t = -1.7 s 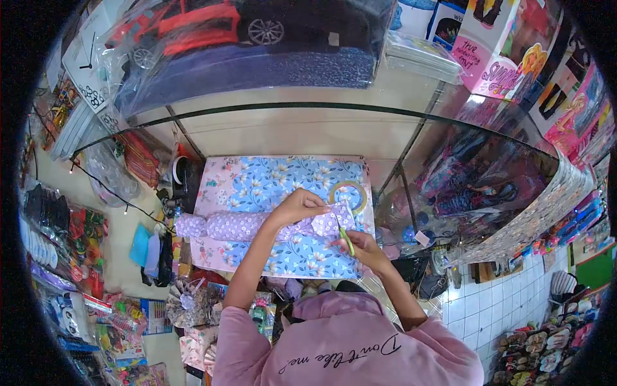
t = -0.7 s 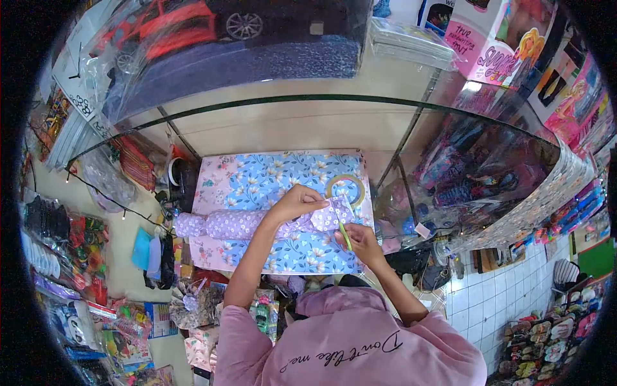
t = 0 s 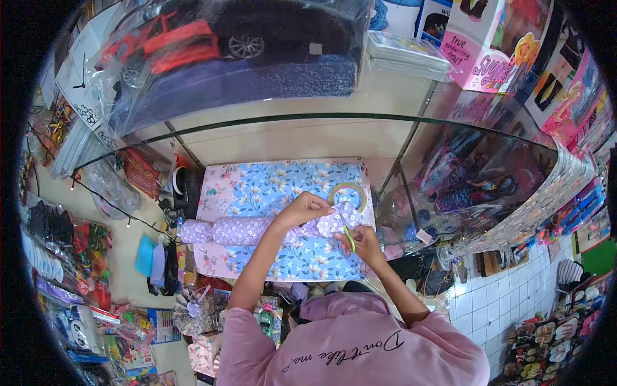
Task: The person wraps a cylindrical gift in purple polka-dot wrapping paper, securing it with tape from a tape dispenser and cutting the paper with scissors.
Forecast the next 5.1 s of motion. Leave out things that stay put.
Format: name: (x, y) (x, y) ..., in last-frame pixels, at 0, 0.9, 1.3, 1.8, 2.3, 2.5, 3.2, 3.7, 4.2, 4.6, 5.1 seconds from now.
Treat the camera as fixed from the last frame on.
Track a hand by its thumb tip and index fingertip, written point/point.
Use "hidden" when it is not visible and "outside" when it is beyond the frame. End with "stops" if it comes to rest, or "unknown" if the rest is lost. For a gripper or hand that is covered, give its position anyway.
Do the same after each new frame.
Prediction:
gift wrapped in purple dotted paper: (260, 230) (265, 224) (263, 210) (258, 213) (257, 213) (262, 211) (267, 214) (271, 216) (272, 215) (280, 215) (286, 217)
green-handled scissors: (347, 233) (371, 215) (354, 228) (320, 227) (325, 236) stops
strip of purple wrapping paper: (348, 214) (348, 214) (348, 214) (348, 214) (343, 198) (350, 196) (351, 197) (353, 199) (354, 199) (367, 197) (370, 197)
left hand: (332, 212)/(331, 213) (331, 198)/(329, 191) (290, 226)/(280, 201) (263, 237)/(247, 217) (294, 229)/(277, 190) (296, 221)/(282, 175) (300, 223)/(286, 199) (293, 223)/(282, 205) (294, 222)/(284, 205) (300, 223)/(290, 206) (308, 228)/(302, 210)
right hand: (337, 237)/(343, 243) (360, 222)/(360, 213) (344, 234)/(353, 211) (324, 235)/(315, 216) (334, 209)/(332, 193) (341, 202)/(340, 191) (354, 204)/(351, 195) (352, 218)/(353, 196) (349, 227)/(351, 188) (369, 219)/(369, 206) (364, 213)/(372, 212)

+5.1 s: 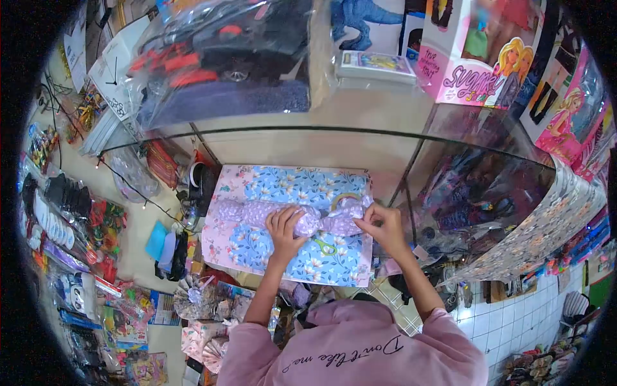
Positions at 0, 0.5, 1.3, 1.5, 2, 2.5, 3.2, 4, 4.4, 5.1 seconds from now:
gift wrapped in purple dotted paper: (284, 217) (289, 217) (281, 223) (274, 224) (292, 212) (300, 209) (290, 214) (252, 215) (261, 213) (260, 214)
green-handled scissors: (322, 244) (322, 244) (322, 244) (322, 244) (322, 244) (322, 244) (322, 244) (322, 244) (320, 241) (348, 244)
strip of purple wrapping paper: (365, 207) (366, 206) (363, 208) (357, 206) (376, 198) (402, 199) stops
left hand: (306, 231)/(301, 213) (313, 228)/(305, 210) (303, 225)/(287, 223) (289, 225)/(270, 226) (322, 219)/(303, 200) (332, 219)/(314, 195) (250, 230)/(254, 226) (236, 216)/(248, 213) (256, 214)/(246, 231) (318, 234)/(315, 198)
right hand: (357, 222)/(364, 221) (365, 238)/(361, 219) (374, 229)/(371, 215) (366, 221)/(367, 199) (387, 204)/(387, 198) (379, 209)/(397, 182) (305, 230)/(302, 198) (296, 240)/(292, 227) (331, 250)/(326, 235) (359, 256)/(355, 242)

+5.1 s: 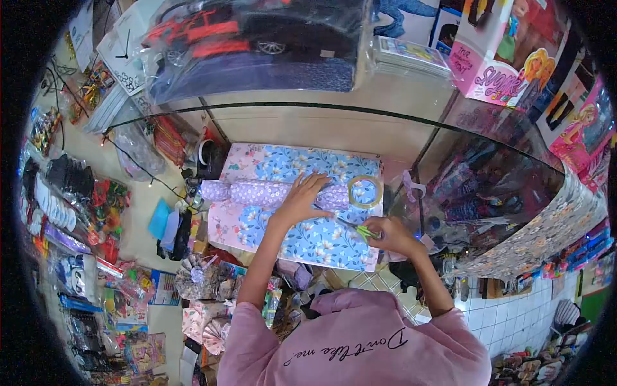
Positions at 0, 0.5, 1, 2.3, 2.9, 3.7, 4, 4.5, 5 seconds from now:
gift wrapped in purple dotted paper: (272, 194) (275, 194) (276, 191) (284, 186) stops
green-handled scissors: (359, 229) (373, 221) (367, 219) (358, 228) (356, 221) (357, 220) (356, 217) stops
left hand: (330, 216)/(329, 180) (334, 214)/(335, 186) (334, 201)/(331, 179) (344, 182)/(344, 167) (346, 185)/(343, 172) (340, 207)/(344, 166) (339, 210)/(343, 166) (339, 210)/(342, 166) (343, 184)/(340, 184)
right hand: (370, 241)/(367, 227) (379, 234)/(377, 215) (365, 232)/(368, 217) (354, 239)/(359, 220) (352, 234)/(350, 221) (352, 228)/(352, 221) (350, 224)/(349, 215) stops

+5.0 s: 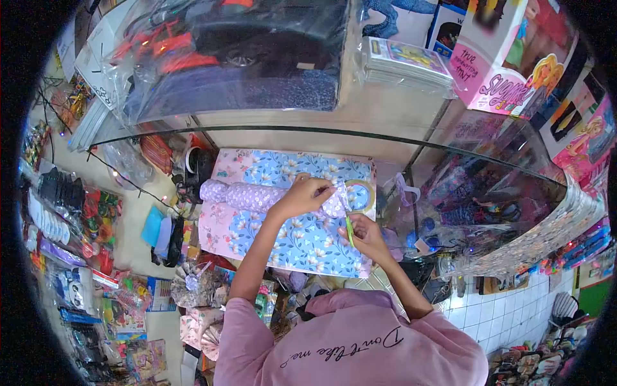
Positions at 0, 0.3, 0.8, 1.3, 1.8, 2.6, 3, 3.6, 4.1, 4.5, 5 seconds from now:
green-handled scissors: (348, 222) (349, 222) (349, 221) (347, 224) (346, 221) (345, 221) (347, 221) (346, 221) (348, 217) (373, 216) (384, 212)
left hand: (333, 192)/(330, 191) (334, 194)/(330, 191) (334, 191)/(330, 190) (332, 188)/(325, 192) (330, 192)/(324, 195) (332, 197)/(329, 197) (331, 197)/(330, 196) (332, 194)/(328, 195) (335, 199)/(333, 198) (337, 196)/(334, 183) (316, 220)/(319, 189)
right hand: (341, 231)/(344, 222) (342, 232)/(345, 227) (340, 228)/(343, 228) (338, 234)/(343, 227) (337, 229)/(340, 228) (333, 227)/(340, 231) (337, 225)/(345, 230) (334, 228)/(339, 226) (336, 222)/(340, 226) (361, 222)/(364, 216) (389, 218)/(392, 197)

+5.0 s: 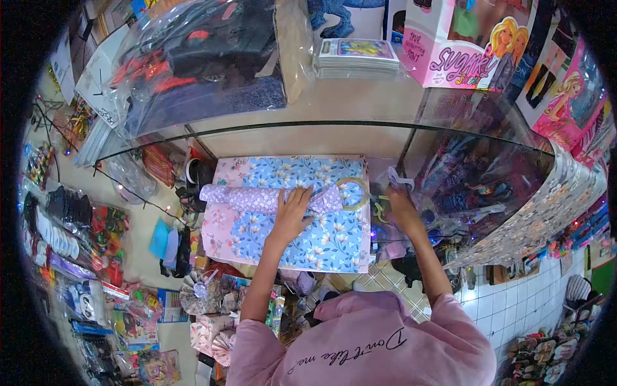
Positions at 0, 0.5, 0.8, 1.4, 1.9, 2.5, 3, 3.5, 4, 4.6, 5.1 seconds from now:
gift wrapped in purple dotted paper: (269, 200) (263, 201) (268, 201) (299, 206) (303, 205) (297, 201) (297, 201) (297, 201) (297, 201) (296, 206) (300, 206)
strip of purple wrapping paper: (398, 179) (398, 179) (398, 179) (397, 179) (393, 172) (272, 293) (293, 296) (276, 271) (276, 271) hidden hidden
left hand: (311, 218)/(311, 188) (298, 209)/(296, 194) (306, 208)/(303, 194) (354, 221)/(356, 197) (360, 234)/(355, 213) (254, 297)/(250, 288) (297, 297)/(289, 292) (293, 294)/(287, 294) (273, 291)/(278, 288) (241, 239)/(239, 234) (247, 222)/(251, 216)
right hand: (384, 212)/(385, 191) (337, 211)/(332, 197) (351, 195)/(352, 189) (396, 184)/(401, 171) (392, 178)/(392, 167) (275, 294)/(267, 286) (295, 288)/(292, 290) (284, 271)/(286, 263) (286, 292)/(282, 289) (302, 218)/(296, 205) (256, 202)/(262, 194)

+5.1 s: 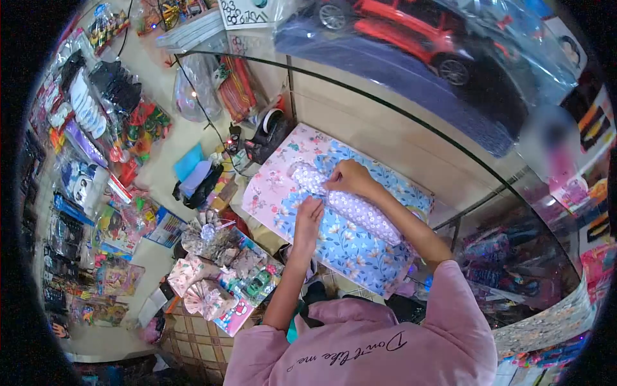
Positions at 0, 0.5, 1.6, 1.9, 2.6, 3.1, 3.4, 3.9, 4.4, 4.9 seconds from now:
gift wrapped in purple dotted paper: (355, 208) (361, 211) (364, 217) (364, 215) (354, 211) (356, 208) (347, 194) (341, 197) stops
left hand: (309, 201)/(311, 196) (326, 201)/(308, 194) (336, 203)/(315, 186) (336, 203)/(314, 187) (328, 202)/(302, 186) (314, 208)/(296, 200) (313, 207)/(295, 199) (269, 211)/(260, 201) (267, 208)/(262, 193) (257, 200)/(261, 192)
right hand: (328, 187)/(336, 182) (331, 185)/(335, 181) (337, 186)/(345, 185) (335, 186)/(340, 184) (319, 196)/(325, 180) (307, 197)/(311, 184) (305, 196)/(305, 184) (306, 214)/(299, 183) (303, 211)/(301, 183) (268, 179)/(261, 177)

